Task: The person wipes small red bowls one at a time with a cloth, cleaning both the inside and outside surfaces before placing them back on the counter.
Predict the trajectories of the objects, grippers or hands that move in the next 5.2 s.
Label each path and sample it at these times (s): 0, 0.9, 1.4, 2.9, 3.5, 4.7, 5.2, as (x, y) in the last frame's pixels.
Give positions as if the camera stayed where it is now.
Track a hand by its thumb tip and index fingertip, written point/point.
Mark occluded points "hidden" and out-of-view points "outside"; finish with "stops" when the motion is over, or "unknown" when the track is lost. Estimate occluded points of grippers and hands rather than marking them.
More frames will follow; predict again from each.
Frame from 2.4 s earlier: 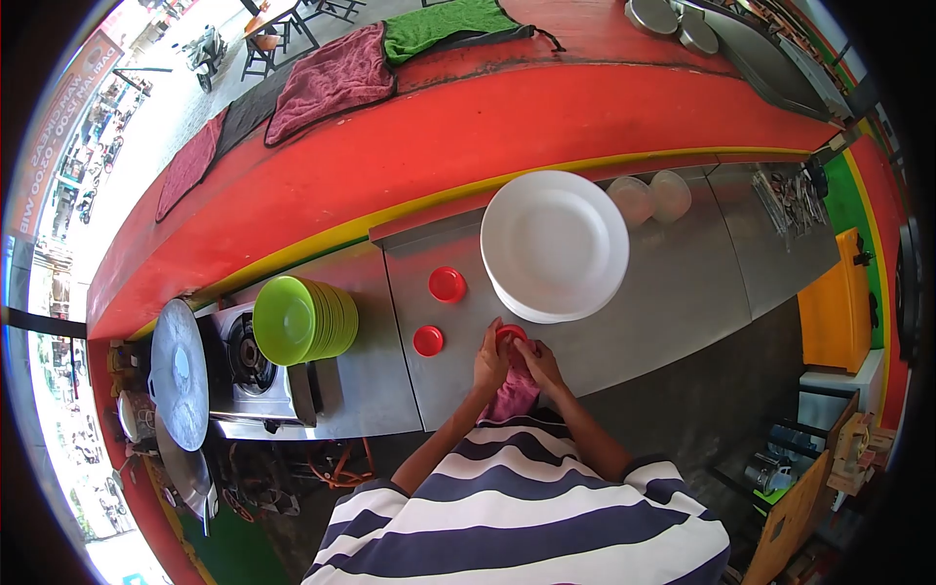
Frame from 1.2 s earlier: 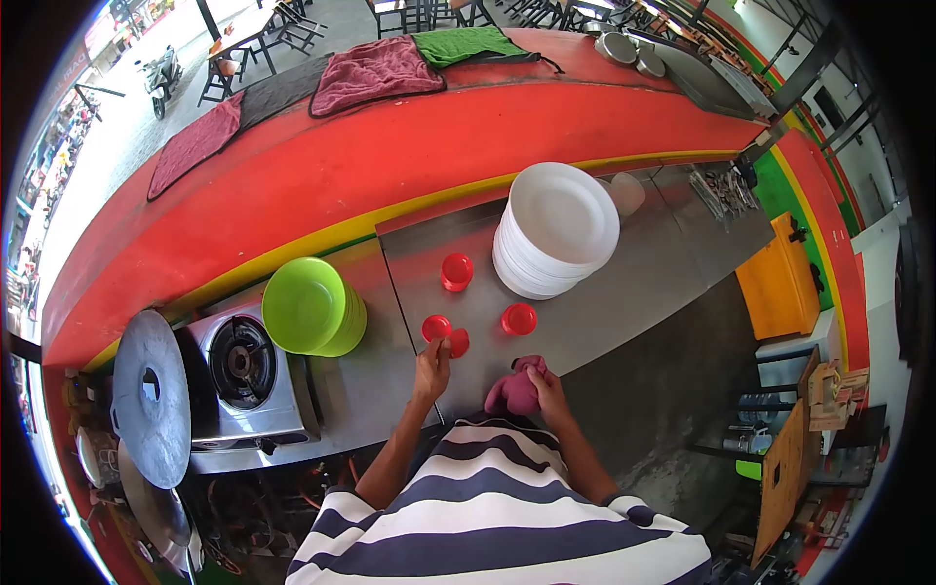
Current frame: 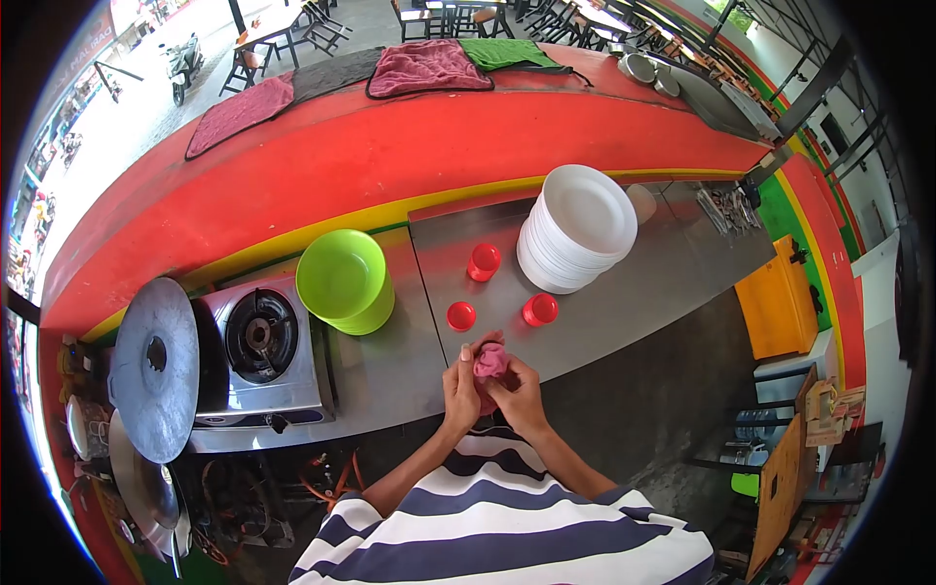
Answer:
pink cloth: (491, 364) (588, 386) (624, 395) (609, 387) (612, 380) (597, 383) (593, 383)
small red bowl: (484, 366) (592, 388) hidden (608, 385) (610, 391) hidden hidden
left hand: (464, 349)/(491, 334) (581, 364)/(588, 345) (624, 381)/(619, 356) (616, 371)/(612, 357) (622, 375)/(616, 358) (606, 384)/(597, 368) (586, 386)/(578, 386)
right hand: (482, 377)/(483, 365) (588, 410)/(583, 385) (628, 409)/(619, 395) (604, 398)/(597, 385) (607, 381)/(600, 360) (588, 388)/(581, 369) (590, 391)/(589, 376)

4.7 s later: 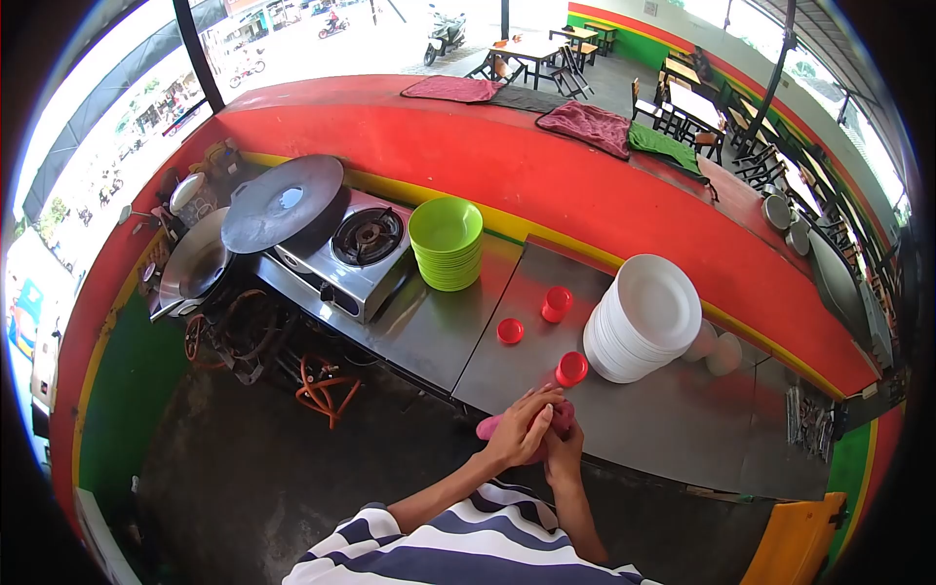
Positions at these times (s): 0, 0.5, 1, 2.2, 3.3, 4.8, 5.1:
pink cloth: (553, 424) (551, 425) (555, 421) (538, 442) (542, 434) (540, 446) (530, 453)
small red bowl: hidden hidden hidden (521, 438) (520, 435) (533, 421) (516, 429)
left hand: (551, 412)/(558, 399) (538, 409)/(534, 410) (537, 409)/(529, 409) (528, 424)/(521, 420) (528, 418)/(522, 413) (521, 402)/(533, 415) (526, 411)/(527, 427)
right hand: (541, 419)/(551, 404) (542, 427)/(552, 416) (547, 422)/(560, 416) (536, 439)/(549, 434) (537, 431)/(548, 428) (551, 428)/(552, 418) (536, 434)/(532, 428)

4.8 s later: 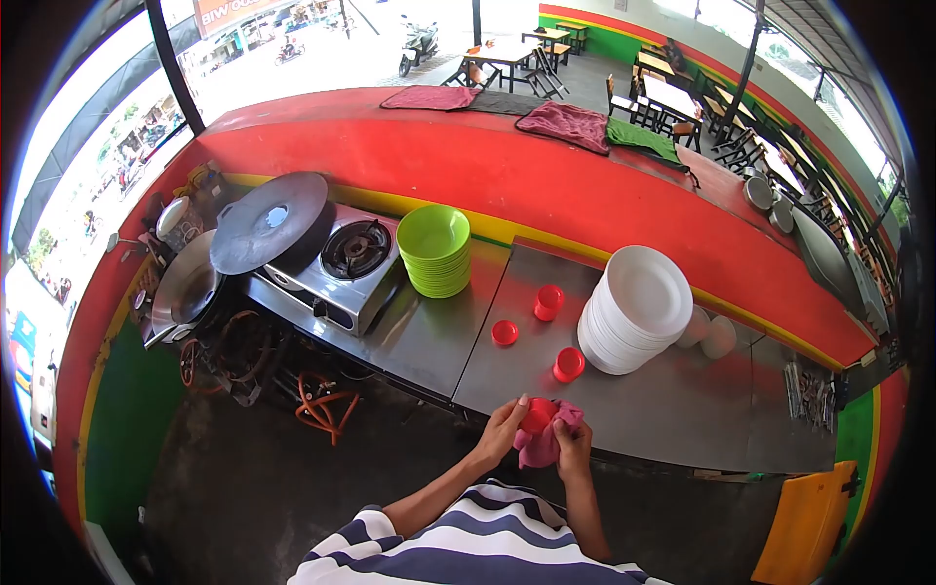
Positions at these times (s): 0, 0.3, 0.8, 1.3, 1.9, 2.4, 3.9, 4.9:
pink cloth: (546, 442) (537, 449) (544, 451) (547, 445) (540, 458) (577, 481) (557, 459) (506, 364)
small red bowl: (537, 417) (521, 427) (526, 427) (536, 420) (528, 434) (564, 460) (572, 360) (571, 360)
left hand: (523, 399)/(536, 411) (529, 408)/(531, 424) (528, 401)/(534, 420) (530, 395)/(541, 413) (537, 405)/(542, 424) (579, 440)/(573, 455) (557, 372)/(571, 361) (493, 328)/(499, 334)
right hand: (555, 422)/(554, 413) (540, 430)/(536, 425) (549, 428)/(540, 422) (566, 414)/(552, 411) (557, 420)/(545, 421) (594, 447)/(579, 447) (585, 451)/(578, 449) (521, 351)/(527, 348)

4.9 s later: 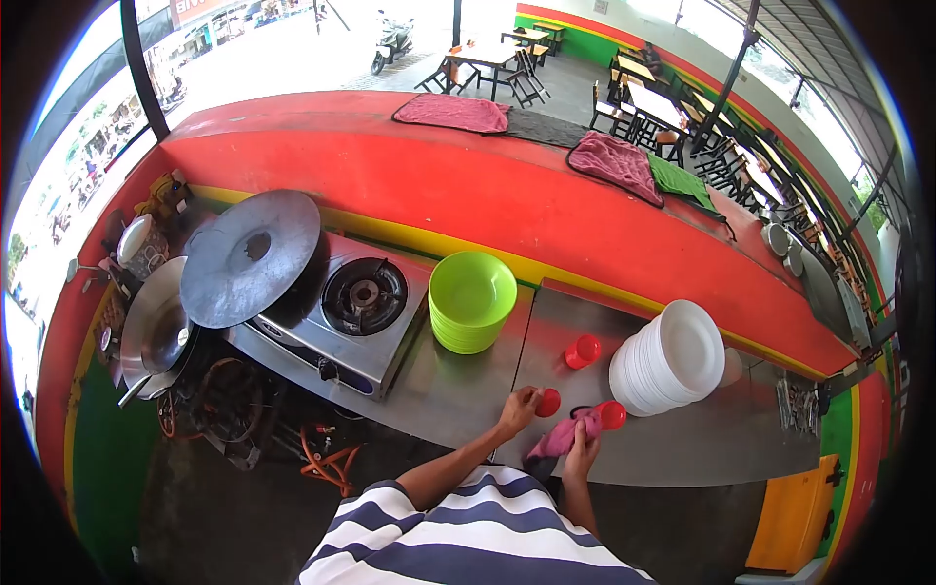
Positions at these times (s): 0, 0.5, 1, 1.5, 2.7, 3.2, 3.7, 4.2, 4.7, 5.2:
pink cloth: (565, 434) (574, 423) (569, 447) (562, 443) (616, 456) (600, 444) (580, 445) (593, 460) (588, 468) (606, 468)
small red bowl: (546, 402) (567, 419) (556, 435) (549, 427) (604, 444) (586, 439) (570, 419) (577, 443) (571, 452) (603, 442)
left hand: (541, 392)/(545, 396) (567, 415)/(574, 416) (562, 411)/(567, 426) (555, 402)/(559, 421) (614, 424)/(602, 442) (596, 425)/(593, 436) (561, 411)/(569, 417) (583, 422)/(584, 435) (576, 426)/(577, 444) (608, 436)/(603, 443)
right hand: (581, 422)/(583, 415) (596, 401)/(587, 401) (583, 414)/(576, 423) (571, 407)/(563, 418) (636, 433)/(621, 436) (616, 416)/(601, 429) (602, 413)/(590, 414) (599, 442)/(593, 437) (598, 447)/(590, 443) (604, 451)/(613, 438)

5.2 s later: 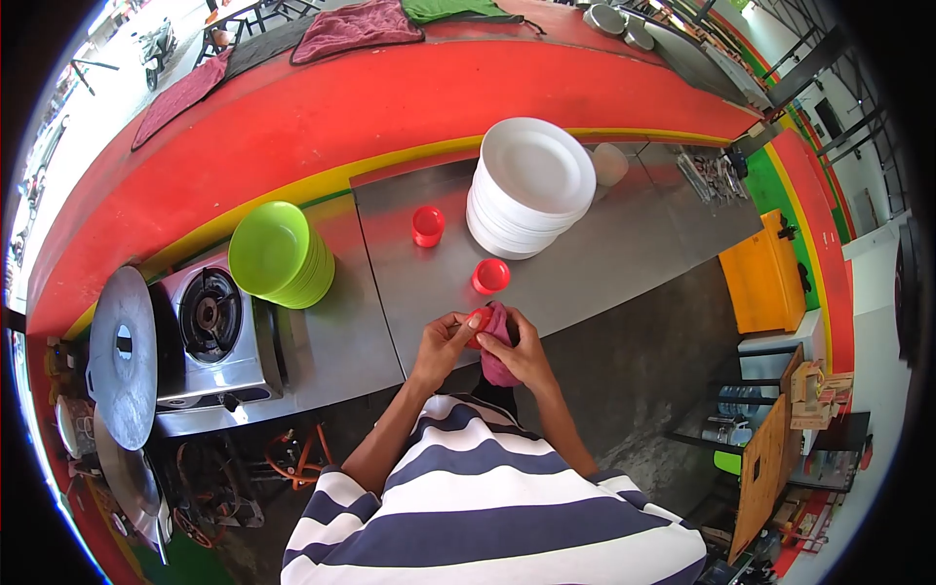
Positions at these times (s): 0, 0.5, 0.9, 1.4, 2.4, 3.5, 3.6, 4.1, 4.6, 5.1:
pink cloth: (497, 351) (501, 345) (489, 354) (492, 353) (537, 306) (453, 320) (433, 323) (406, 303) (413, 286) (445, 301)
small red bowl: (478, 325) (480, 323) (467, 333) (472, 335) (497, 266) hidden hidden hidden hidden hidden
stack of small red bowls: (490, 276) (490, 276) (490, 276) (490, 276) (490, 276) (419, 298) (403, 300) (371, 266) (371, 242) (375, 244)
left hand: (476, 318)/(480, 324) (476, 309)/(483, 322) (463, 319)/(471, 331) (467, 322)/(476, 331) (502, 288)/(500, 282) (414, 278)/(416, 281) (394, 281)/(400, 284) (363, 246)/(367, 249) (363, 224)/(365, 225) (372, 291)/(374, 297)
right hand: (480, 337)/(489, 312) (486, 330)/(493, 309) (473, 341)/(480, 324) (476, 341)/(480, 326) (535, 278)/(532, 280) (428, 290)/(429, 287) (411, 293)/(414, 289) (375, 254)/(378, 259) (374, 234)/(391, 229) (446, 285)/(459, 278)

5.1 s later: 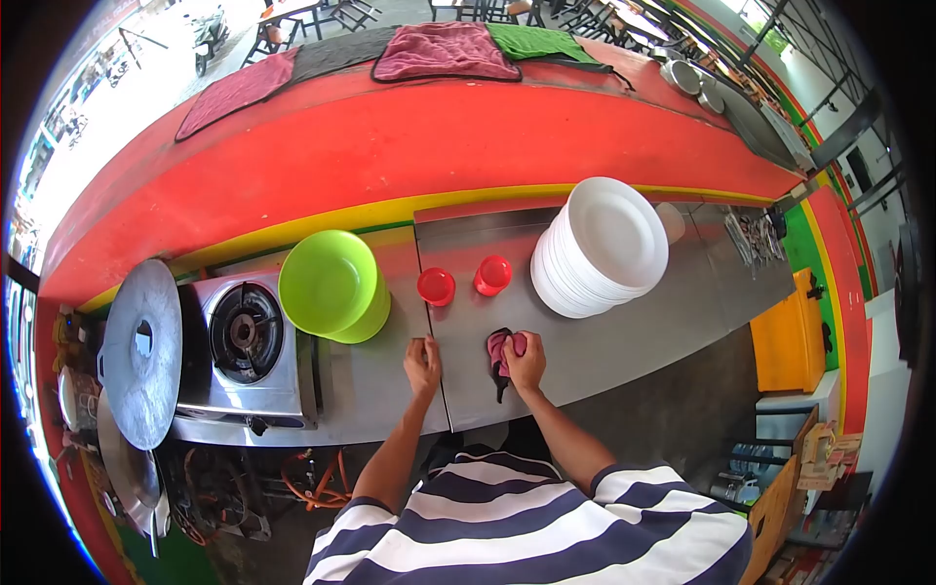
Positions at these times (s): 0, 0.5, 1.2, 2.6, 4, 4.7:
pink cloth: (503, 355) (504, 350) (506, 344) (504, 413) (624, 376) (626, 382)
small red bowl: (494, 272) (496, 269) (497, 283) (491, 395) hidden (599, 379)
left hand: (429, 337)/(429, 342) (504, 285)/(506, 266) (506, 285)/(505, 283) (498, 394)/(488, 393) (581, 364)/(589, 348) (619, 380)/(604, 359)
right hand: (506, 339)/(520, 334) (520, 335)/(527, 336) (519, 331)/(527, 332) (516, 382)/(512, 381) (627, 399)/(617, 373) (615, 390)/(614, 366)

